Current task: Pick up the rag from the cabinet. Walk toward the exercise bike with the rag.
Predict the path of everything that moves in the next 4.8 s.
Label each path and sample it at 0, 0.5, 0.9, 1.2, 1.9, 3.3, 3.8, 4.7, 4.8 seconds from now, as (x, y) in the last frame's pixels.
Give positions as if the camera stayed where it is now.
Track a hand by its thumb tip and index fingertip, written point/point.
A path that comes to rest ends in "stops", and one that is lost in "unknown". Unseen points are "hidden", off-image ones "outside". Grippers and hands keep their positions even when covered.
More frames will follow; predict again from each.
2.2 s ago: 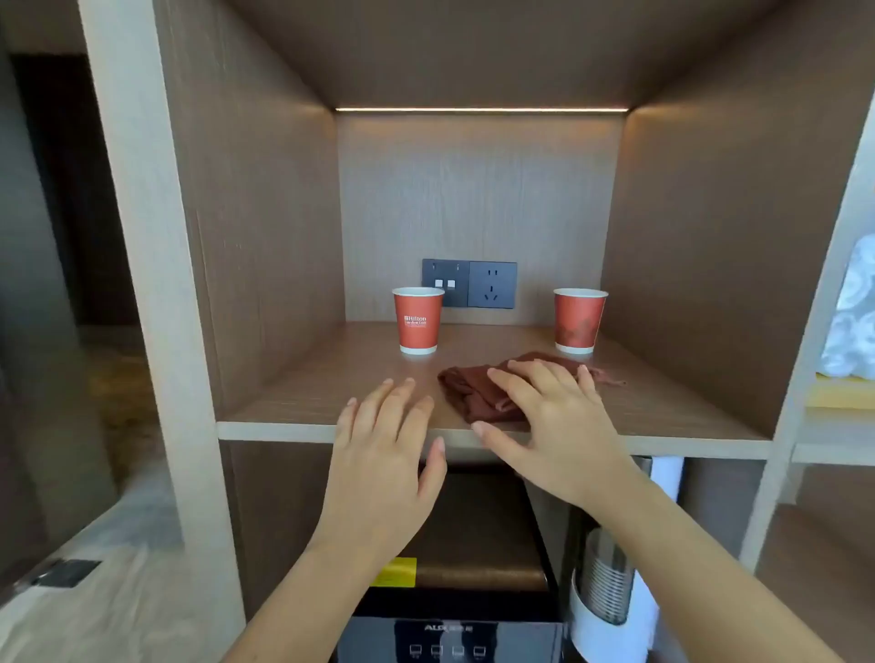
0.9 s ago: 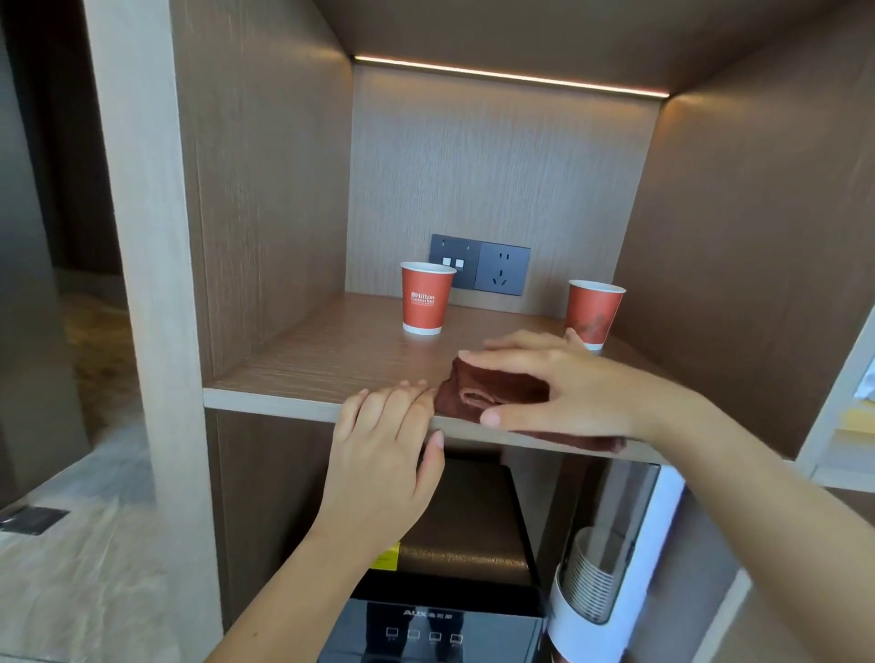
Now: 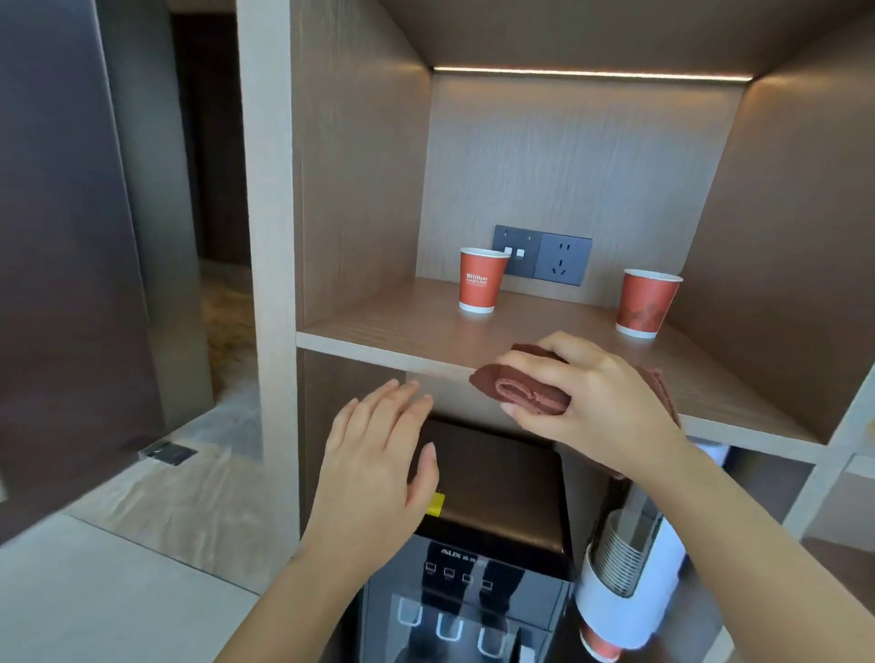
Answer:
brown rag: (540, 391) (296, 602) hidden hidden hidden hidden hidden hidden hidden
left hand: (428, 442)/(426, 406) outside/(120, 647) unknown
right hand: (507, 410)/(499, 365) (231, 628)/(247, 512) unknown

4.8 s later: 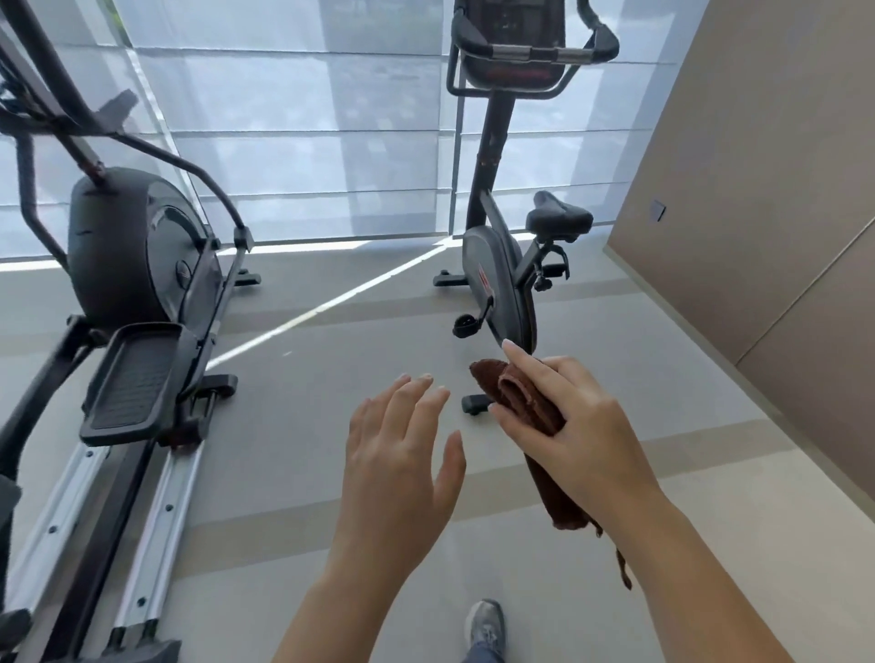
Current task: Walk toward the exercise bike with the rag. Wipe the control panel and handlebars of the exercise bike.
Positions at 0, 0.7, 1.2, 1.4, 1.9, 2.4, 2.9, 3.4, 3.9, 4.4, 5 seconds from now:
brown rag: (535, 413) (476, 173) (409, 100) (401, 87) (433, 58) (468, 16) outside (460, 2) outside outside outside
left hand: (452, 430)/(441, 394) (437, 182)/(433, 176) (383, 121)/(384, 118) (382, 104)/(383, 101) (410, 64)/(412, 61) (439, 34)/(441, 25) (440, 7)/outside (450, 7)/outside (456, 4)/outside (454, 4)/outside (456, 8)/outside
right hand: (492, 408)/(503, 338) (454, 173)/(460, 153) (395, 99)/(405, 87) (388, 87)/(396, 77) (423, 56)/(429, 48) (457, 15)/(463, 5) outside (452, 5)/outside outside outside outside

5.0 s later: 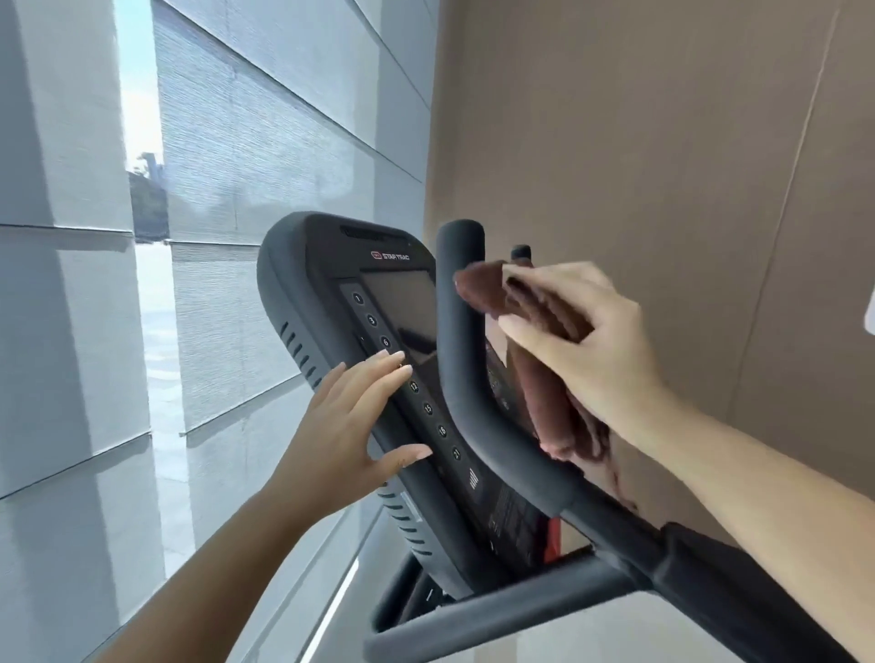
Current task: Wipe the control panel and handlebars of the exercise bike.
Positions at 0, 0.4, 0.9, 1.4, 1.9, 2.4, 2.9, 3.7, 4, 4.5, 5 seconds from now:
brown rag: (544, 349) (525, 436) (500, 388) (429, 285) (450, 345) (437, 286) (532, 345) (505, 312) (540, 398) (515, 332) (645, 470)
left hand: (432, 446)/(411, 370) (415, 427)/(402, 391) (414, 423)/(404, 392) (414, 427)/(406, 395) (412, 429)/(404, 398) (410, 428)/(403, 396) (411, 429)/(404, 395) (423, 448)/(404, 384) (438, 443)/(407, 375) (515, 472)/(466, 369) (517, 469)/(472, 392)
right hand: (496, 321)/(500, 265) (490, 460)/(473, 402) (473, 400)/(461, 339) (380, 308)/(402, 252) (426, 365)/(422, 319) (407, 315)/(413, 277) (506, 335)/(509, 284) (484, 275)/(497, 221) (508, 417)/(493, 367) (494, 289)/(494, 237) (588, 481)/(561, 439)

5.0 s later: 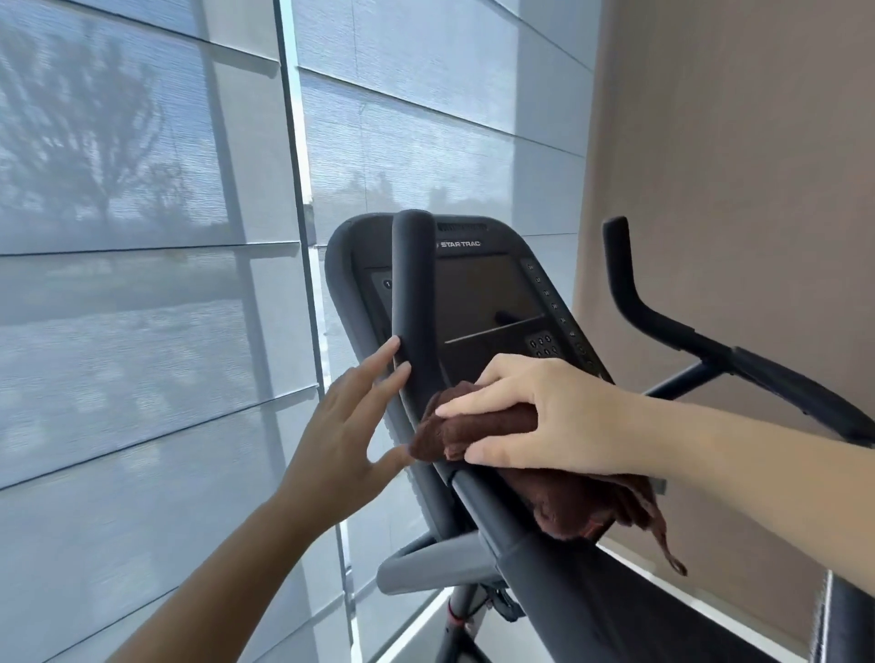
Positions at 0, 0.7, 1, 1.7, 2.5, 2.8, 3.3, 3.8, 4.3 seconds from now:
brown rag: (526, 458) (526, 530) (641, 659) outside (650, 588) (718, 634) (769, 646) (598, 602) (662, 650)
left hand: (434, 437)/(412, 364) (443, 464)/(442, 401) (439, 473)/(442, 398) (536, 586)/(508, 477) (536, 588)/(504, 470) (523, 583)/(503, 466) (559, 592)/(496, 466) (529, 559)/(500, 465) (520, 573)/(505, 472)
right hand: (456, 454)/(424, 408) (480, 544)/(448, 499) (557, 639)/(509, 570) outside (580, 593)/(542, 522) (668, 659)/(617, 583) outside/(664, 601) (567, 636)/(533, 541) (567, 599)/(575, 503)

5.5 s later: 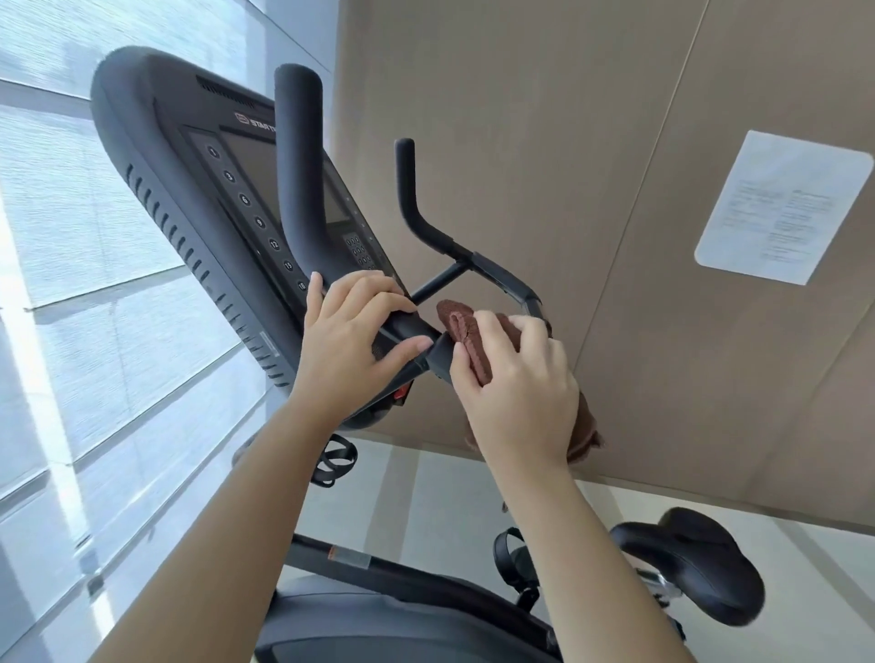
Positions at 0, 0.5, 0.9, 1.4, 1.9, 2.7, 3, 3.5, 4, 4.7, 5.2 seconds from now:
brown rag: (489, 349) (560, 390) (576, 386) (587, 357) (570, 381) (551, 369) (569, 366) (571, 374) (578, 383) (579, 402) (582, 365)
left hand: (430, 329)/(407, 308) (450, 354)/(411, 307) (532, 420)/(496, 363) (552, 410)/(503, 375) (543, 405)/(522, 375) (541, 399)/(515, 375) (579, 393)/(554, 388) stops
right hand: (468, 341)/(484, 322) (553, 383)/(545, 355) (564, 384)/(547, 356) (573, 344)/(566, 317) (561, 382)/(540, 357) (538, 374)/(520, 342) (563, 367)/(542, 346) (572, 364)/(536, 355) (567, 362)/(531, 346) (574, 362)/(540, 367) (587, 378)/(560, 358)

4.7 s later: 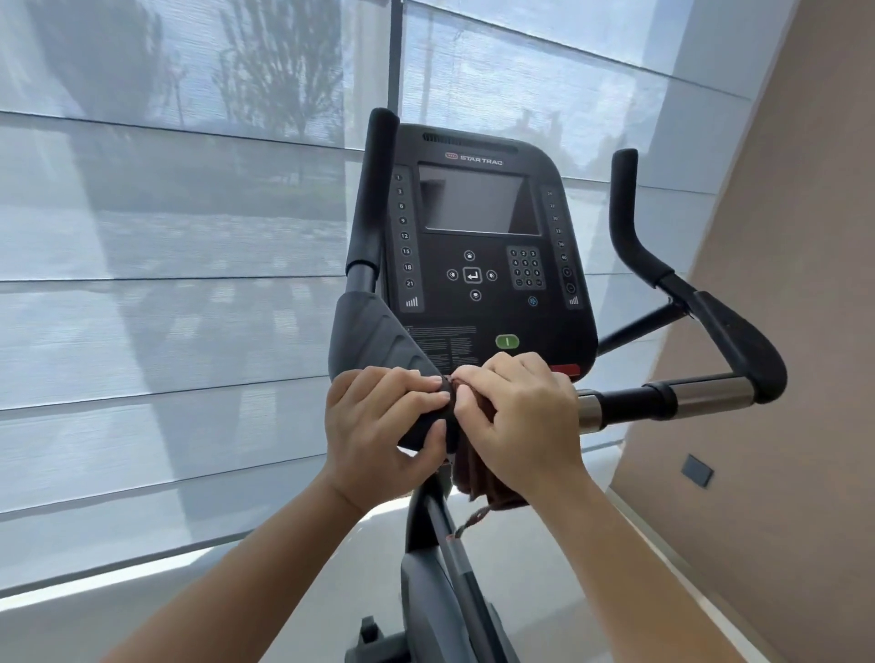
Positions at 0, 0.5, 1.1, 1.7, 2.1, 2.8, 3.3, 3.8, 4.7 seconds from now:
brown rag: (481, 444) (517, 406) (539, 408) (553, 406) (494, 435) (575, 429) (593, 425) (641, 390) (712, 400)
left hand: (442, 401)/(442, 395) (437, 400)/(437, 396) (434, 398)/(434, 398) (434, 395)/(436, 398) (436, 393)/(437, 398) (439, 395)/(438, 395) (562, 421)/(557, 392) (564, 396)/(554, 391) (633, 414)/(615, 394)
right hand: (465, 377)/(454, 374) (486, 413)/(484, 378) (514, 432)/(521, 390) (538, 418)/(541, 384) (485, 396)/(487, 375) (568, 390)/(563, 375) (584, 385)/(568, 374) (614, 400)/(612, 369) (716, 377)/(704, 359)

